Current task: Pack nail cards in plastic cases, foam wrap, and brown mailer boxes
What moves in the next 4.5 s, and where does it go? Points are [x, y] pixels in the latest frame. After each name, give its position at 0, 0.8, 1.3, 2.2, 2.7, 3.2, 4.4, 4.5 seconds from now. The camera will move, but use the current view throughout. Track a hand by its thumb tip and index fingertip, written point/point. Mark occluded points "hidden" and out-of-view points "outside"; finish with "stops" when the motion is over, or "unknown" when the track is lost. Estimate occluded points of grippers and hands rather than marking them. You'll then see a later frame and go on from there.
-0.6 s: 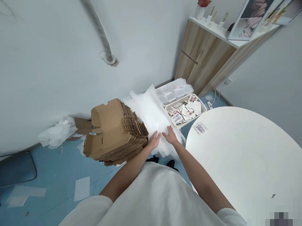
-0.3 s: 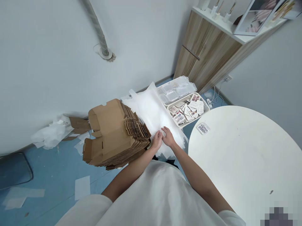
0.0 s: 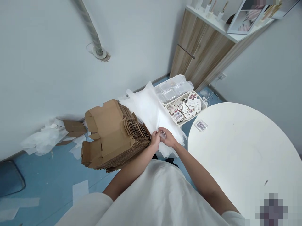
white foam wrap sheet: [155, 116] [156, 118] [170, 123] [209, 156] [203, 155] [203, 155] [197, 150] [197, 150]
clear plastic case with nail card: [201, 126] [201, 126] [201, 126] [201, 126] [201, 126] [201, 126] [216, 140] [221, 150]
left hand: [160, 131]/[161, 132] [168, 136]/[167, 131] [181, 136]/[175, 130] [213, 161]/[212, 153] [210, 162]/[212, 153] [209, 165]/[213, 161] [204, 140]/[205, 135] [208, 148]/[210, 144]
right hand: [160, 137]/[159, 128] [175, 127]/[170, 123] [201, 135]/[199, 125] [243, 183]/[245, 175] [227, 181]/[230, 174] [226, 181]/[226, 173] [210, 153]/[214, 144] [215, 164]/[219, 153]

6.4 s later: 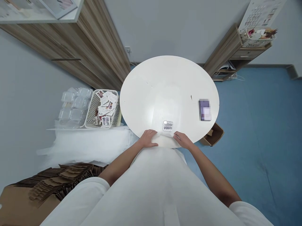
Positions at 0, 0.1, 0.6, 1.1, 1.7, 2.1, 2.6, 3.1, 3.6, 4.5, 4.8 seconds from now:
white foam wrap sheet: [168, 113] [168, 113] [168, 110] [167, 114] [167, 115] [164, 121] [163, 117] [163, 117] [163, 119] stops
left hand: [157, 142]/[158, 135] [157, 137]/[158, 134] [157, 127]/[158, 127] [155, 125]/[157, 118] [162, 132]/[166, 123] [162, 137]/[163, 133] [155, 127]/[155, 124] [153, 124]/[150, 120] [161, 134]/[164, 126] [151, 124]/[148, 126] [150, 125]/[148, 126]
right hand: [175, 136]/[174, 138] [175, 134]/[174, 136] [176, 134]/[176, 125] [177, 127]/[177, 122] [169, 133]/[169, 127] [168, 138]/[167, 134] [167, 126]/[167, 124] [174, 125]/[176, 119] [168, 134]/[166, 126] [170, 124]/[171, 123] [172, 125]/[173, 123]

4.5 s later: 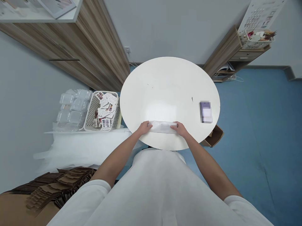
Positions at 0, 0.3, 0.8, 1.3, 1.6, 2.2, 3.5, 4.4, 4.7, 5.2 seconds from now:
left hand: [152, 126]/[149, 128] [150, 127]/[149, 128] [160, 135]/[162, 126] [160, 133]/[162, 124] [161, 134]/[164, 125] [160, 134]/[164, 126] [153, 132]/[147, 126] [161, 133]/[162, 130] [160, 135]/[162, 131] [161, 135]/[162, 126]
right hand: [171, 127]/[172, 125] [173, 127]/[174, 125] [168, 135]/[166, 127] [167, 132]/[169, 122] [168, 133]/[175, 122] [171, 125]/[172, 125] [168, 131]/[167, 124] [164, 132]/[162, 127] [164, 129]/[163, 127] [163, 139]/[160, 129]

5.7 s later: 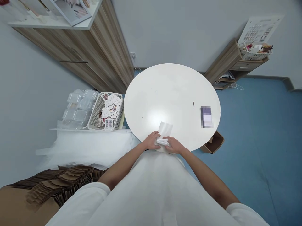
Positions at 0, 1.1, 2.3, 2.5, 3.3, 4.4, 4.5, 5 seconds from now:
white foam wrap sheet: [164, 136] [164, 129] [132, 108] stops
brown cardboard mailer box: [21, 208] [21, 208] [21, 208] [21, 208] [21, 208] [31, 214] [28, 215] outside
left hand: [160, 148]/[162, 136] [160, 134]/[160, 131] [131, 115]/[129, 110] [131, 115]/[129, 110] [139, 137]/[137, 131] [56, 225]/[52, 223] outside/[52, 222] outside
right hand: [166, 145]/[163, 139] [168, 135]/[167, 130] [136, 112]/[139, 109] [136, 112]/[140, 109] [147, 130]/[147, 128] [41, 201]/[47, 195] [33, 200]/[45, 191] outside/[23, 209]

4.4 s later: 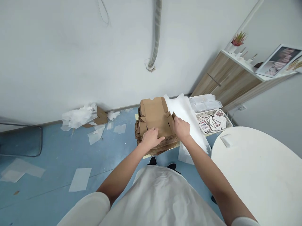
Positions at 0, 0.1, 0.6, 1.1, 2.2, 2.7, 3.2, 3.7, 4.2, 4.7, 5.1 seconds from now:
brown cardboard mailer box: [156, 117] [156, 117] [157, 113] [162, 113] [262, 193] [249, 193] [251, 191] [249, 191] [249, 192] [247, 190] [243, 188]
left hand: [164, 138]/[159, 132] [164, 137]/[160, 133] [158, 131]/[160, 131] [166, 136]/[162, 128] [240, 176]/[244, 174] [237, 178]/[240, 171] [230, 187]/[241, 182] [231, 185]/[237, 188] [238, 188]/[257, 190] [236, 191]/[252, 190] [234, 182]/[234, 167]
right hand: [175, 122]/[175, 122] [177, 120]/[178, 121] [175, 126]/[179, 119] [184, 118]/[182, 109] outside outside/[266, 225] outside [278, 210]/[277, 207] [275, 219]/[268, 207] [255, 209]/[270, 205] [240, 207]/[258, 199]

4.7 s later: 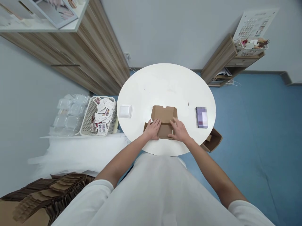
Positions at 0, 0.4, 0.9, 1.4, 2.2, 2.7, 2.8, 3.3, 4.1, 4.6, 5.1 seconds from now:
brown cardboard mailer box: [164, 123] [162, 124] [163, 124] [162, 125] [161, 125] [164, 123] [164, 123] [165, 125] [168, 123] [168, 118] [169, 117]
left hand: [158, 138]/[162, 123] [151, 136]/[143, 127] [152, 134]/[149, 130] [149, 133]/[150, 132] [155, 143]/[152, 124] [158, 142]/[155, 122] [158, 142]/[155, 122] [161, 144]/[158, 124] [159, 138]/[157, 131] [162, 136]/[156, 126] [144, 131]/[138, 124]
right hand: [170, 133]/[171, 120] [168, 140]/[167, 124] [167, 141]/[166, 125] [167, 144]/[164, 127] [166, 143]/[163, 127] [180, 133]/[180, 130] [180, 132]/[179, 129] [175, 133]/[176, 132] [180, 134]/[178, 130] [180, 131]/[180, 125] [167, 127]/[171, 117]

